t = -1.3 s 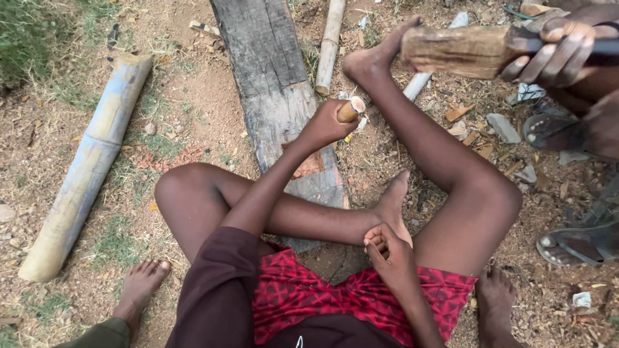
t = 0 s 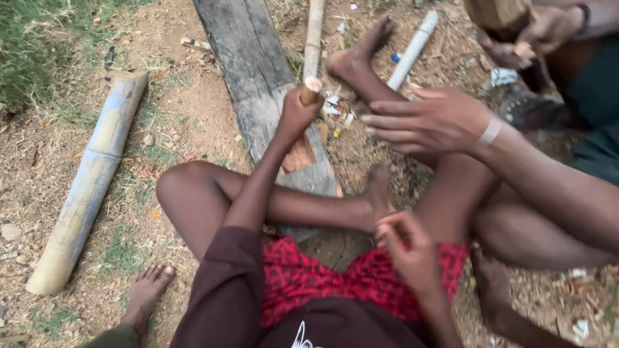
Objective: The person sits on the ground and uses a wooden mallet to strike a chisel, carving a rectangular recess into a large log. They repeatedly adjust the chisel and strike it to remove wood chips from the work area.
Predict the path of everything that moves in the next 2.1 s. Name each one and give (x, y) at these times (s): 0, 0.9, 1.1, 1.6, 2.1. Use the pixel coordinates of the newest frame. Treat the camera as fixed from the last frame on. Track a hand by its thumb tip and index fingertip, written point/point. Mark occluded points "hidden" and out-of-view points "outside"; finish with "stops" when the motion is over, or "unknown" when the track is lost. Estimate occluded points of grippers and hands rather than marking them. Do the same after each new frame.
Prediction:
left hand: (324, 99)/(319, 102) (311, 101)/(304, 102) (312, 103)/(302, 103) (318, 114)/(303, 111) (319, 119)/(308, 110)
right hand: (381, 228)/(381, 223) (600, 269)/(611, 271) outside (607, 212)/(604, 200) (319, 126)/(307, 115)

